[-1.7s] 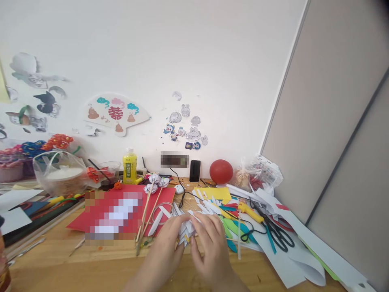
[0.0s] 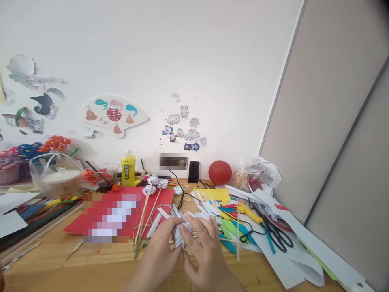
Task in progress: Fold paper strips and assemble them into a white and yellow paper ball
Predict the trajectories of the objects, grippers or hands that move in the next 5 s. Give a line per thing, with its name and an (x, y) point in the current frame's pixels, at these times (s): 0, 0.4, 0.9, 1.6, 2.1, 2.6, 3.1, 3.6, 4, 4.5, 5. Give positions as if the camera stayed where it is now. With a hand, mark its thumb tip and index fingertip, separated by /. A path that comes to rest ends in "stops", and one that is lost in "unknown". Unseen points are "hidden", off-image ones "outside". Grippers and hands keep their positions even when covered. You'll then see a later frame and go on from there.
white and yellow paper ball: (181, 235) (179, 231) (186, 228) (185, 232) stops
left hand: (177, 239)/(186, 226) (177, 236)/(183, 221) (189, 232)/(189, 217) (188, 235)/(191, 219) (180, 239)/(190, 224) (171, 241)/(188, 224) (175, 237)/(187, 221) (180, 236)/(185, 221) (183, 237)/(188, 223) (184, 237)/(187, 223) (180, 237)/(187, 223)
right hand: (192, 253)/(181, 227) (191, 253)/(186, 224) (201, 227)/(197, 216) (200, 228)/(198, 230) (198, 229)/(194, 232) (198, 230)/(191, 229) (199, 230)/(191, 224) (198, 228)/(190, 221) (200, 232)/(192, 222) (200, 231)/(191, 222) (198, 228)/(195, 231)

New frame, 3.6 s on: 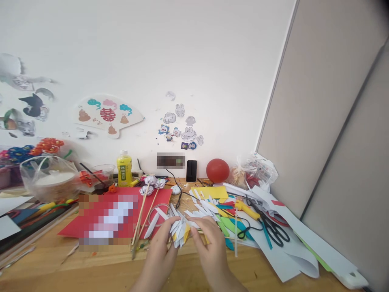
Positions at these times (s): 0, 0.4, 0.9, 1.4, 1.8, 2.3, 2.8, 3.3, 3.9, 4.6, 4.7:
right hand: (195, 227)/(187, 220) (197, 231)/(188, 221) (197, 230)/(188, 221) (195, 227)/(192, 230) (197, 230)/(188, 226) (197, 232)/(189, 225) (192, 241)/(184, 234) (184, 256)/(177, 249) (191, 236)/(185, 224) (189, 237)/(187, 231) (190, 238)/(187, 231)

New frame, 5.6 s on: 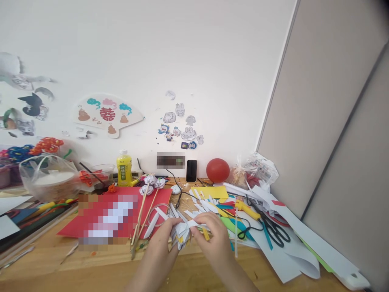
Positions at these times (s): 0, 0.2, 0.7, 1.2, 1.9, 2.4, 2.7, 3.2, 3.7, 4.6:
white and yellow paper ball: (182, 234) (183, 236) (183, 236) (184, 236) (184, 235) (183, 237) (184, 242) (184, 243) (182, 246) (180, 242)
left hand: (175, 240)/(183, 225) (173, 243)/(185, 228) (168, 243)/(185, 227) (173, 237)/(185, 226) (174, 238)/(187, 228) (173, 239)/(189, 228) (175, 247)/(191, 225) (176, 249)/(188, 234) (173, 250)/(187, 243) (174, 246)/(185, 239)
right hand: (195, 227)/(194, 226) (196, 231)/(192, 230) (194, 230)/(191, 233) (194, 232)/(190, 236) (193, 230)/(190, 233) (195, 232)/(189, 238) (194, 232)/(191, 234) (192, 232)/(190, 236) (191, 234)/(190, 238) (189, 240)/(181, 234)

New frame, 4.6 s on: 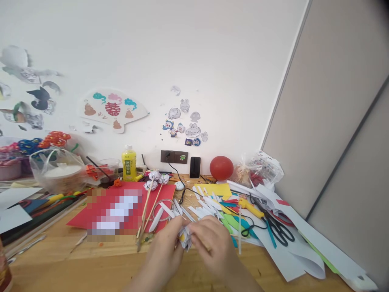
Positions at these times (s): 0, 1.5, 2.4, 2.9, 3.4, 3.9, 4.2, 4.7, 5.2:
white and yellow paper ball: (185, 237) (178, 224) (186, 228) (187, 228) (189, 233) (186, 229) (187, 229) (187, 233) (188, 238)
left hand: (179, 240)/(190, 234) (176, 233)/(181, 210) (179, 235)/(191, 219) (181, 233)/(193, 219) (184, 241)/(193, 219) (180, 233)/(186, 221) (181, 232)/(190, 225) (175, 240)/(194, 223) (180, 244)/(195, 224)
right hand: (195, 235)/(186, 229) (190, 243)/(181, 222) (198, 224)/(194, 219) (195, 225)/(196, 216) (195, 226)/(196, 220) (195, 223)/(197, 224) (196, 223)/(194, 225) (196, 227)/(192, 232) (195, 226)/(193, 230)

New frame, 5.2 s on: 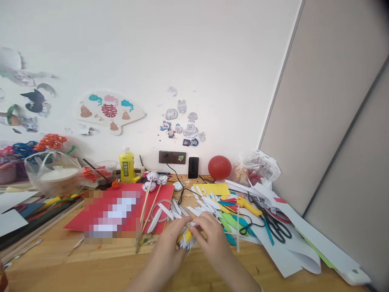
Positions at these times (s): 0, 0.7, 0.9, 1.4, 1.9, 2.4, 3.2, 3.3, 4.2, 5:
white and yellow paper ball: (187, 238) (186, 240) (185, 239) (183, 236) (183, 230) (184, 232) (180, 233) (180, 234) (178, 230) (183, 221)
left hand: (179, 244)/(193, 224) (179, 244)/(187, 241) (178, 244)/(187, 239) (177, 241)/(188, 231) (177, 234)/(185, 223) (171, 241)/(189, 223) (171, 241)/(184, 229) (171, 242)/(185, 230) (176, 238)/(180, 231) (185, 226)/(186, 210)
right hand: (193, 226)/(191, 230) (193, 228)/(189, 232) (192, 229)/(187, 230) (192, 239)/(181, 231) (193, 242)/(185, 228) (192, 240)/(186, 227) (190, 237)/(181, 225) (190, 235)/(181, 228) (187, 249)/(176, 246) (187, 227)/(184, 212)

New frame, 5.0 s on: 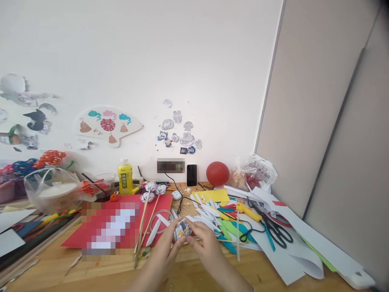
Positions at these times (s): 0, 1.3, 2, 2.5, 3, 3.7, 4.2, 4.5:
white and yellow paper ball: (182, 231) (182, 232) (182, 230) (176, 225) (175, 230) (187, 258) stops
left hand: (184, 236)/(185, 220) (181, 233)/(180, 223) (181, 237)/(182, 215) (180, 231)/(175, 216) (183, 238)/(180, 221) (176, 239)/(182, 241) (174, 245)/(177, 248) (169, 243)/(179, 238)
right hand: (185, 237)/(182, 221) (185, 234)/(181, 220) (187, 237)/(184, 218) (205, 221)/(196, 210) (208, 220)/(199, 218) (206, 229)/(200, 232) (204, 239)/(197, 240) (203, 237)/(198, 232)

